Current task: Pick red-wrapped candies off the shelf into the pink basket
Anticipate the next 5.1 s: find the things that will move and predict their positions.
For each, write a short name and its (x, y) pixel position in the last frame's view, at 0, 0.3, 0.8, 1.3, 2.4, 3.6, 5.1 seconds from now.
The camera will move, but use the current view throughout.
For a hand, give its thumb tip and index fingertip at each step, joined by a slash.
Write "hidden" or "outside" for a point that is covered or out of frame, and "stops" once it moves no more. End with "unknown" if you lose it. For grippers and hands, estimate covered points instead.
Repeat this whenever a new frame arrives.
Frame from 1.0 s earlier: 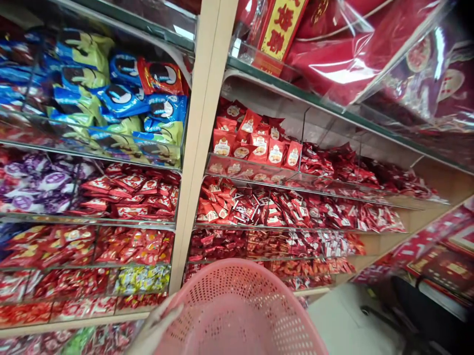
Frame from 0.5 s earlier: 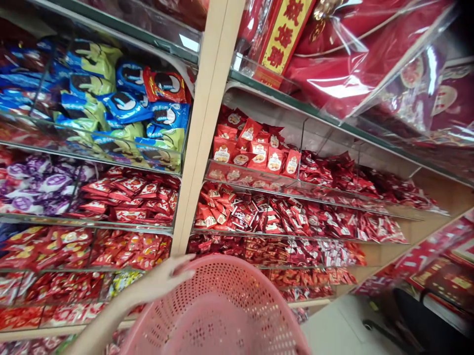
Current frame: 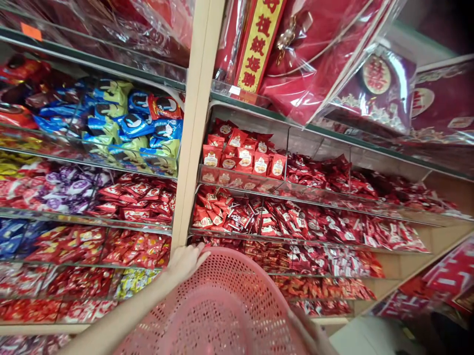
pink plastic basket: (209, 310) (212, 311) (211, 306) (214, 308) (221, 303) (213, 306) (212, 313)
right hand: (288, 317)/(284, 302) (255, 236)/(253, 228) (229, 208)/(235, 205) (224, 198)/(230, 198) (235, 230)/(233, 226) (219, 198)/(227, 197) unknown

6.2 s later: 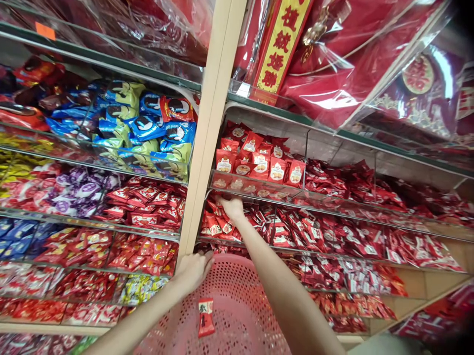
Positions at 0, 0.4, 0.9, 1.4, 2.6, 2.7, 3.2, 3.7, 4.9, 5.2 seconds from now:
pink plastic basket: (221, 312) (223, 316) (226, 342) outside outside outside (220, 334) (222, 323) (222, 345) (223, 348)
red-wrapped candy: hidden (237, 206) (232, 306) (222, 318) (219, 303) (220, 303) (220, 306) stops
red-wrapped candy: hidden hidden hidden hidden hidden hidden hidden hidden (239, 279) (226, 295)

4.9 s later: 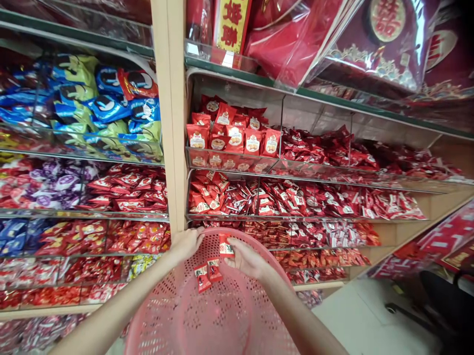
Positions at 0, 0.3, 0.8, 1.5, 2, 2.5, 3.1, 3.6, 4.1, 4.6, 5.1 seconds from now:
pink plastic basket: (216, 299) (217, 301) (217, 297) (217, 299) (217, 299) (217, 299) (218, 295) (219, 289) (217, 283) (219, 283) (217, 298)
red-wrapped candy: (226, 247) (217, 262) (219, 264) (228, 268) (226, 269) (226, 263) (227, 268) (227, 273) stops
right hand: (228, 240)/(225, 241) (218, 264)/(222, 258) (216, 273)/(220, 265) (231, 269)/(232, 267) (224, 265)/(224, 257) (209, 297)/(206, 265) (205, 297)/(205, 265) (220, 200)/(217, 194) (216, 184)/(221, 173) (219, 181)/(222, 179) (217, 249)/(220, 246)

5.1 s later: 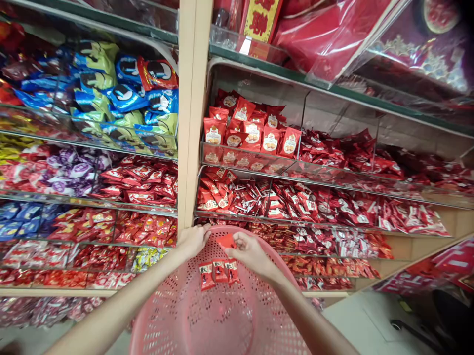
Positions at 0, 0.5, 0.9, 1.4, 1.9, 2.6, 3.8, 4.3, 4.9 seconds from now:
pink plastic basket: (221, 298) (221, 303) (221, 302) (220, 303) (219, 305) (220, 302) (223, 285) (223, 282) (224, 296)
red-wrapped candy: (227, 241) (228, 255) (224, 262) (231, 258) (229, 263) stops
right hand: (225, 249)/(228, 246) (228, 261)/(227, 257) (227, 274)/(223, 253) (233, 259)/(232, 249) (231, 263)/(237, 248) (227, 262)/(227, 255) (235, 181)/(232, 178) (238, 168)/(236, 164) (255, 184)/(252, 187)

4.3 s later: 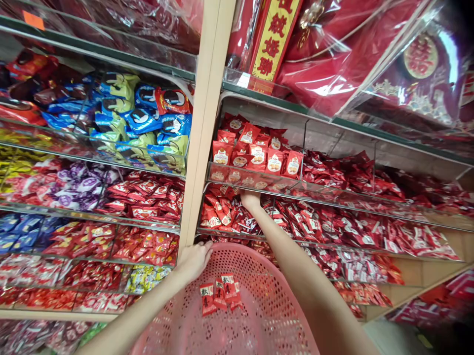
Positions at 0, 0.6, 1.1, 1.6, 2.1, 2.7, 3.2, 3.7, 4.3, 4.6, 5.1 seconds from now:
pink plastic basket: (225, 308) (226, 324) (224, 327) (224, 325) (224, 316) (224, 330) (212, 325) (206, 325) (208, 313) (202, 314) (203, 345)
red-wrapped candy: (208, 300) (209, 301) (209, 302) (208, 303) (209, 303) (207, 319) (197, 316) (191, 325) (190, 316) (188, 320) (189, 321)
red-wrapped candy: (220, 297) (221, 298) (220, 302) (221, 302) (222, 302) (221, 318) (211, 316) (206, 326) (205, 319) (202, 323) (203, 323)
red-wrapped candy: (236, 298) (236, 298) (235, 300) (235, 301) (237, 298) (236, 314) (226, 311) (221, 323) (219, 317) stops
red-wrapped candy: (229, 288) (230, 288) (232, 291) (231, 289) (231, 287) (230, 301) (220, 299) (216, 308) (215, 301) (213, 304) (213, 306)
red-wrapped candy: hidden (247, 201) (221, 286) (214, 285) (215, 287) (213, 302) (204, 300) (200, 306) (199, 299) (196, 303) (198, 304)
left hand: (211, 249)/(212, 245) (213, 249)/(213, 245) (213, 249)/(214, 244) (213, 249)/(213, 244) (213, 249)/(213, 244) (209, 262)/(210, 252) (167, 292)/(180, 258) (163, 291)/(179, 259) (161, 288)/(181, 255) (160, 291)/(180, 260) (164, 290)/(181, 259)
right hand: (241, 184)/(240, 179) (260, 202)/(256, 204) (225, 272)/(223, 280) (218, 272)/(216, 277) (242, 254)/(236, 251) (246, 264)/(243, 254) (241, 260)/(236, 250) (240, 272)/(235, 261) (229, 191)/(229, 196) (227, 181)/(225, 185) (248, 228)/(251, 230)

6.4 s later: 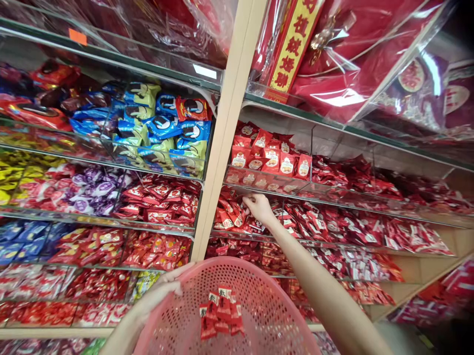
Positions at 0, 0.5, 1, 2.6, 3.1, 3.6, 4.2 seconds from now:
pink plastic basket: (225, 314) (225, 312) (228, 319) (227, 339) (226, 341) (225, 338) (229, 330)
red-wrapped candy: hidden hidden (249, 205) (239, 302) stops

